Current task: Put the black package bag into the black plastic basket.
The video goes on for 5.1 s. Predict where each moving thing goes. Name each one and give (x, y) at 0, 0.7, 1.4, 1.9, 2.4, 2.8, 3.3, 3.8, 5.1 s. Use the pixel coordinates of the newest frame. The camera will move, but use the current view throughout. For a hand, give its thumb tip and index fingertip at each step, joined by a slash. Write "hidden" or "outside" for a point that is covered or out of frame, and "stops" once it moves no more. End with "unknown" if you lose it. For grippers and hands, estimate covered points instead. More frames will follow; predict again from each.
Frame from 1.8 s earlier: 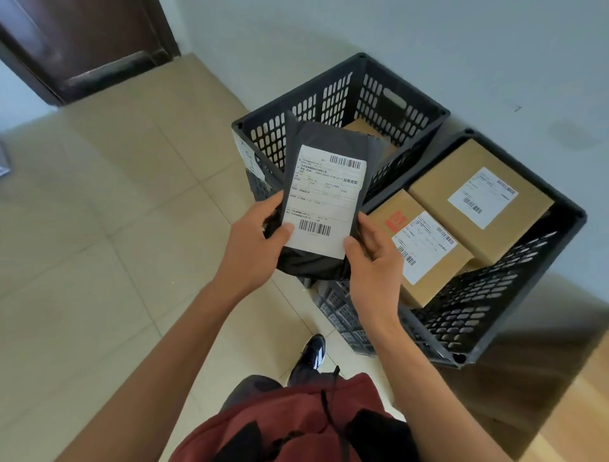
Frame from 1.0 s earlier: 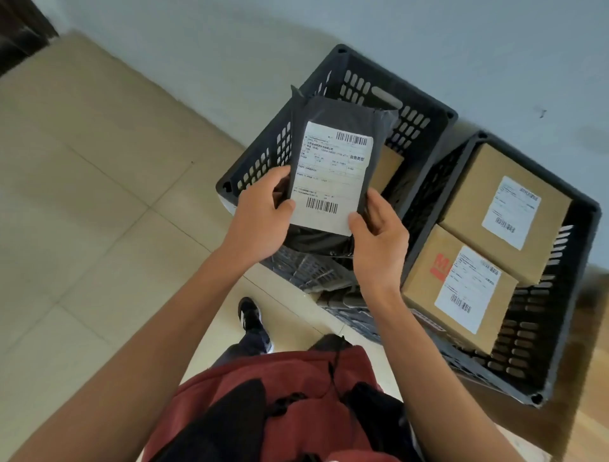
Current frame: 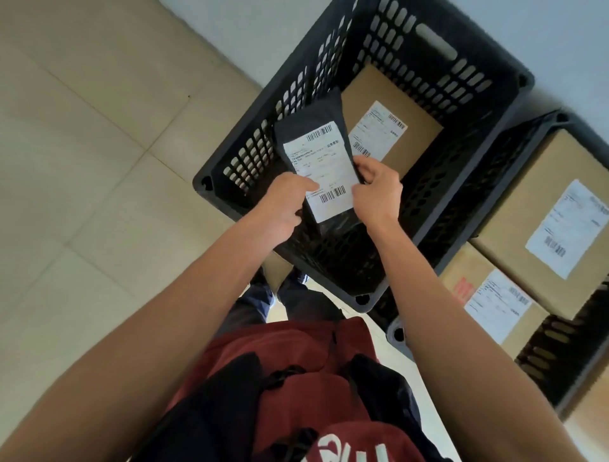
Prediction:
small black package bag with white label: (319, 167) (306, 183) (305, 179) (306, 176) (316, 183) (316, 206) (316, 206) (316, 206) hidden
left hand: (317, 192)/(316, 181) (301, 191)/(310, 188) (297, 180)/(310, 182) (299, 174)/(313, 180) (311, 155)/(313, 158) (309, 160)/(323, 142) (428, 275)/(466, 245) outside outside
right hand: (363, 189)/(354, 159) (349, 184)/(332, 166) (337, 183)/(322, 164) (330, 186)/(323, 173) (354, 191)/(347, 179) (403, 214)/(400, 192) (495, 360)/(522, 333) outside outside

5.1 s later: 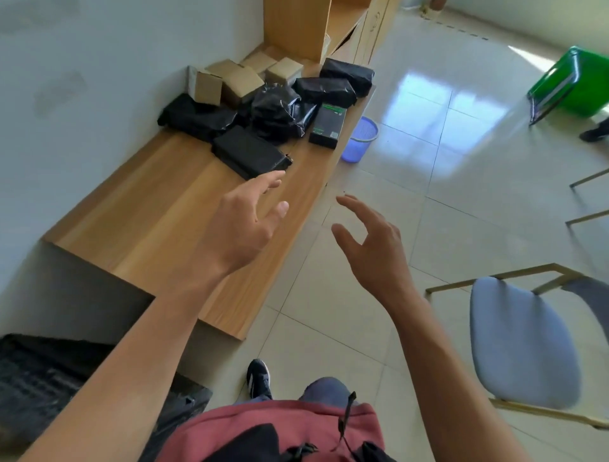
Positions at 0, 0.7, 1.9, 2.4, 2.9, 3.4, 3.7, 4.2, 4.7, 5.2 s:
flat rectangular black package bag with white label: (250, 153) (250, 153) (250, 153) (248, 151) (236, 145) (211, 109) (206, 93) (208, 96) (212, 96) (217, 87)
left hand: (284, 202)/(282, 171) (344, 138)/(339, 121) (259, 153)/(248, 150) (260, 145)/(243, 148) (261, 138)/(231, 147) (246, 110)/(209, 110) (242, 95)/(211, 100) (229, 113)/(211, 103) (242, 110)/(212, 105) (229, 98)/(203, 80)
right hand: (335, 228)/(336, 198) (368, 156)/(363, 140) (278, 144)/(272, 136) (272, 144)/(259, 143) (271, 135)/(252, 133) (246, 90)/(237, 105) (242, 97)/(238, 97) (240, 92)/(229, 73) (247, 89)/(235, 68) (233, 43)/(223, 26)

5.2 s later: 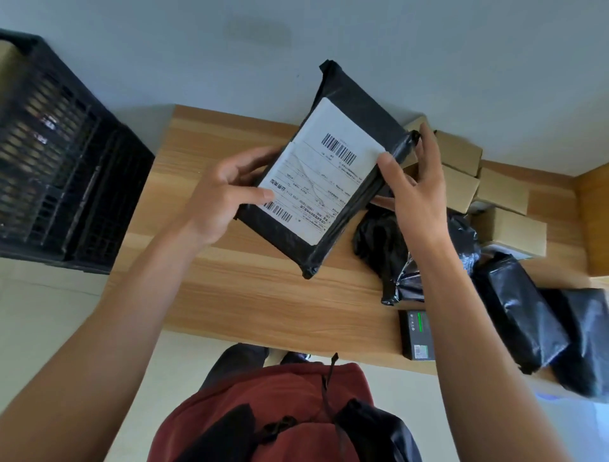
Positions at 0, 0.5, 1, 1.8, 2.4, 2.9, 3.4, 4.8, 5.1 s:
flat rectangular black package bag with white label: (324, 170) (341, 143) (345, 118) (335, 59) (326, 60) (83, 104) outside outside outside
left hand: (270, 198)/(283, 152) (243, 129)/(235, 102) (294, 162)/(273, 168) (311, 90)/(299, 16) (284, 148)/(263, 87) (67, 195)/(32, 141) outside outside outside
right hand: (381, 157)/(423, 126) (415, 162)/(416, 159) (409, 171)/(415, 168) (398, 135)/(427, 79) (352, 144)/(371, 97) (153, 172)/(139, 122) outside outside outside

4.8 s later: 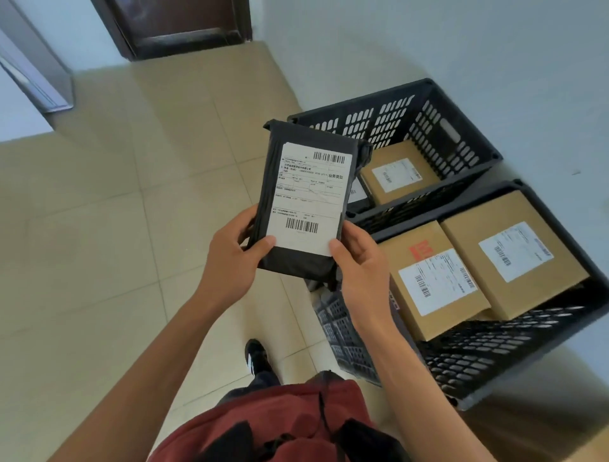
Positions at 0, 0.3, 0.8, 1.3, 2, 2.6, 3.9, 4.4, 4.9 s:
flat rectangular black package bag with white label: (308, 200) (312, 149) (354, 86) (352, 105) (352, 142) (328, 163) (326, 173) (321, 173) (320, 183)
left hand: (268, 238)/(269, 203) (271, 184)/(277, 154) (320, 110)/(329, 98) (331, 121)/(340, 118) (338, 138)/(342, 137) (331, 159)/(320, 162) (337, 165)/(304, 175) (331, 171)/(303, 178) (333, 180)/(322, 194)
right hand: (335, 243)/(340, 222) (331, 195)/(338, 179) (369, 135)/(371, 121) (375, 143)/(375, 130) (374, 173)/(373, 167) (341, 174)/(338, 170) (339, 182)/(334, 182) (329, 188)/(335, 184) (323, 202)/(333, 195)

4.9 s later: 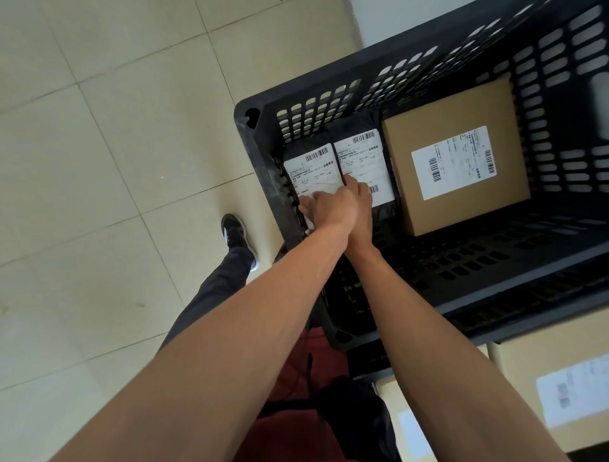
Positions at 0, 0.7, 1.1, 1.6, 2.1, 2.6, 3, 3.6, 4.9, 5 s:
flat rectangular black package bag with white label: (317, 181) (318, 185) (320, 184) (320, 185) (319, 219) (319, 219) (319, 219) (319, 219) hidden hidden
left hand: (336, 195)/(319, 203) (306, 182)/(314, 185) (288, 173)/(304, 175) (293, 160)/(304, 168) (349, 128)/(348, 141) (332, 215)/(355, 196) (373, 377)/(428, 329) outside outside outside
right hand: (321, 202)/(340, 183) (340, 212)/(353, 203) (336, 218)/(364, 212) (342, 219)/(363, 215) (391, 212)/(397, 201) (366, 305)/(401, 284) outside outside outside outside

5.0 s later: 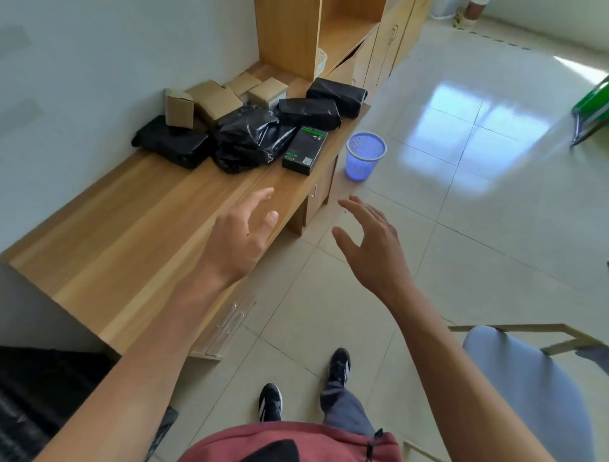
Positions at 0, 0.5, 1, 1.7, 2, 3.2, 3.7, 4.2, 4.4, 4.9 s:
large crinkled glossy black package bag: (245, 133) (245, 133) (245, 133) (245, 133) (247, 138) (228, 105) (222, 106) (202, 96) (204, 89) (214, 103)
left hand: (275, 211)/(271, 187) (309, 155)/(300, 143) (258, 127)/(249, 118) (261, 131)/(237, 122) (256, 135)/(233, 127) (232, 103)/(213, 108) (232, 101)/(219, 97) (229, 92)/(210, 103) (235, 88)/(217, 85) (172, 105)/(158, 108)
right hand: (336, 229)/(339, 201) (342, 172)/(336, 154) (298, 129)/(291, 115) (286, 120)/(273, 109) (278, 121)/(264, 108) (255, 76)/(263, 79) (250, 83)/(245, 95) (249, 84)/(245, 91) (248, 78)/(245, 79) (241, 62)/(234, 62)

